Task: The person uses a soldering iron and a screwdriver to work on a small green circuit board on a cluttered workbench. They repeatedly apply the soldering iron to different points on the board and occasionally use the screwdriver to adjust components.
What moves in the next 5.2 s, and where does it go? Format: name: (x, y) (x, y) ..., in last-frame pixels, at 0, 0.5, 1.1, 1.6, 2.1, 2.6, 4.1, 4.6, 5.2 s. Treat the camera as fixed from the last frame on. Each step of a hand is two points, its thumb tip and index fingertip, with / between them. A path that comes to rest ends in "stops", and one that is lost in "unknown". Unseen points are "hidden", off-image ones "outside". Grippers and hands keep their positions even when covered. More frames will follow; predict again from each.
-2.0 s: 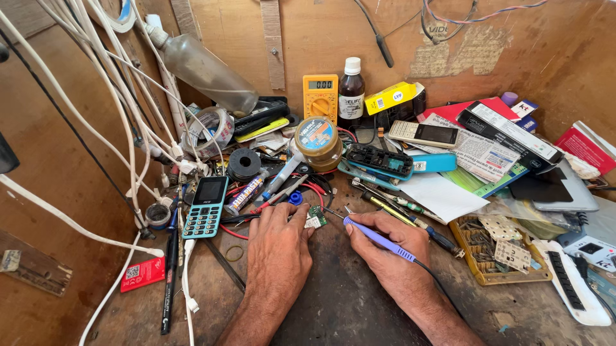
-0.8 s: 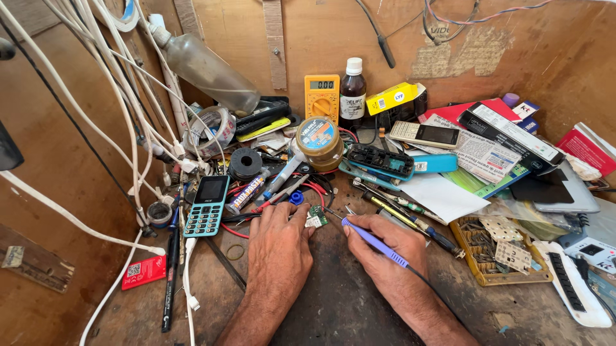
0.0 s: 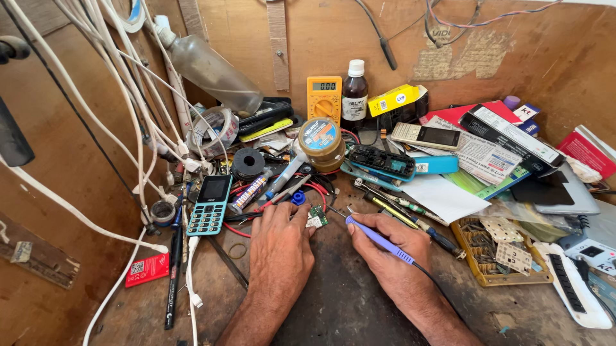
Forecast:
purple soldering iron: (378, 239) (373, 242) (378, 239) (386, 233) (469, 299) outside (385, 236) stops
right hand: (352, 231)/(353, 218) (347, 236)/(350, 220) (350, 233)/(353, 216) (363, 225)/(363, 214) (449, 271)/(446, 252) (482, 328)/(481, 304) (355, 231)/(356, 224) stops

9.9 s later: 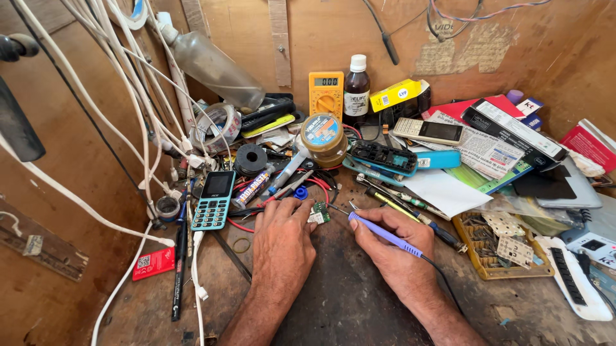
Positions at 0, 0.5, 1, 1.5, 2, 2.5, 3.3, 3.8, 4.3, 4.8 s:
purple soldering iron: (383, 234) (379, 239) (394, 226) (397, 224) (392, 225) (398, 230) (391, 230) (395, 233) (399, 222) (395, 216)
left hand: (312, 226)/(310, 202) (311, 226)/(311, 201) (309, 225)/(308, 200) (313, 225)/(311, 201) (310, 224)/(305, 200) (313, 229)/(308, 204) (317, 237)/(320, 212) (318, 238)/(316, 212) (316, 226)/(310, 199) (314, 226)/(310, 200)
right hand: (354, 226)/(354, 216) (353, 225)/(354, 218) (368, 216)/(367, 208) (371, 215)/(372, 207) (366, 219)/(365, 208) (368, 209)/(366, 207) (371, 218)/(366, 215) (373, 218)/(371, 214) (373, 212)/(370, 204) (367, 205)/(366, 201)

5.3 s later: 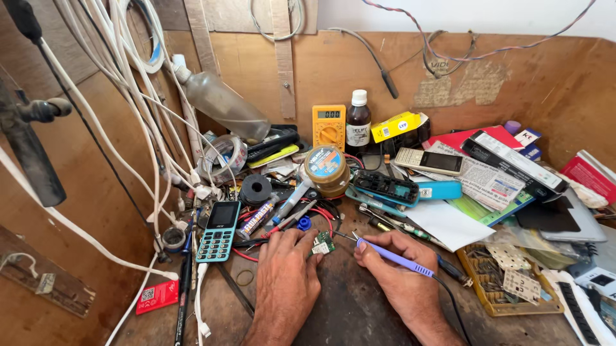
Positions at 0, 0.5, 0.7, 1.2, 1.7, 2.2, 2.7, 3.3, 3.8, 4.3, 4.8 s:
purple soldering iron: (392, 257) (388, 260) (387, 262) (384, 259) (390, 259) (395, 255) outside outside (399, 238) (388, 250) (386, 254)
right hand: (363, 246)/(361, 244) (357, 253)/(359, 247) (356, 252)/(358, 248) (356, 251)/(357, 244) (360, 252)/(362, 245) (368, 249)/(371, 243) (480, 332)/(477, 310) outside/(494, 330) (375, 229)/(369, 217) (363, 241)/(359, 237) (359, 246)/(358, 244)

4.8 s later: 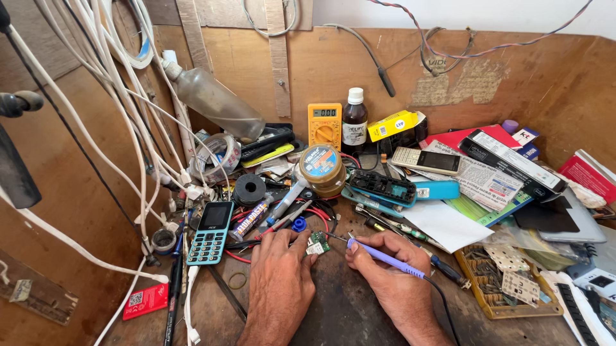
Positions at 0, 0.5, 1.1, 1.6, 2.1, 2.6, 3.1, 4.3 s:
right hand: (355, 249)/(354, 247) (352, 250)/(352, 248) (353, 251)/(352, 248) (352, 251)/(352, 248) (352, 249)/(353, 246) (355, 248)/(355, 245) (354, 249)/(355, 247) (365, 245)/(367, 240)

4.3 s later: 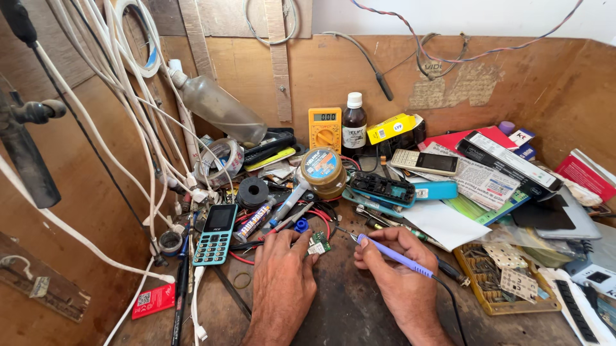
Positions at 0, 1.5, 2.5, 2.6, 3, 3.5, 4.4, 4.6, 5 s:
purple soldering iron: (392, 254) (431, 287) (391, 252) (391, 254) (389, 258) (430, 231) (397, 252) (394, 256) (390, 258)
right hand: (366, 242)/(367, 238) (410, 273)/(403, 256) (372, 244)/(366, 241) (371, 245)/(366, 242) (369, 250)/(367, 245) (410, 218)/(401, 218) (375, 246)/(369, 239) (373, 250)/(368, 243) (368, 252)/(364, 245)

